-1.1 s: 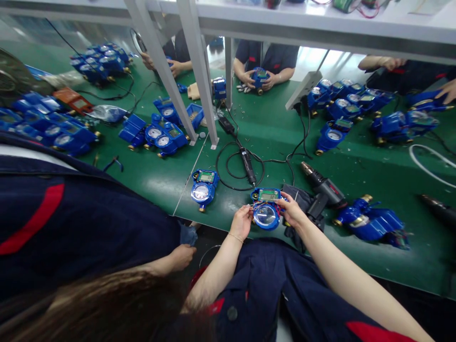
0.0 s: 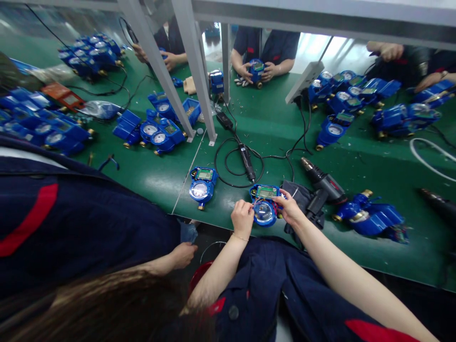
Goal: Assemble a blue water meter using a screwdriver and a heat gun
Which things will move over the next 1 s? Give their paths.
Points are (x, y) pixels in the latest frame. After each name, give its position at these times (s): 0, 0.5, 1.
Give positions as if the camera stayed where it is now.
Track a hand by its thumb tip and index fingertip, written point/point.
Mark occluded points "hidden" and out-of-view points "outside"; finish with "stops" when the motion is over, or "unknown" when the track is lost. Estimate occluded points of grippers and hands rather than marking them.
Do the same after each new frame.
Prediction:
left hand: (253, 210)/(253, 210) (251, 206)/(246, 195) (253, 211)/(248, 198)
right hand: (272, 198)/(277, 189) (265, 206)/(267, 192) (270, 208)/(266, 193)

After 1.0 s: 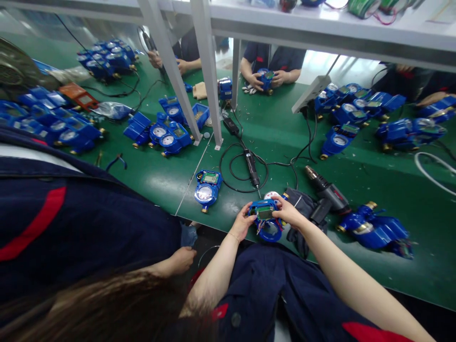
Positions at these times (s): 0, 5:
blue water meter with exposed circuit board: (267, 219) (261, 180)
left hand: (257, 217)/(252, 203) (271, 173)/(275, 171)
right hand: (273, 215)/(270, 199) (302, 231)/(300, 226)

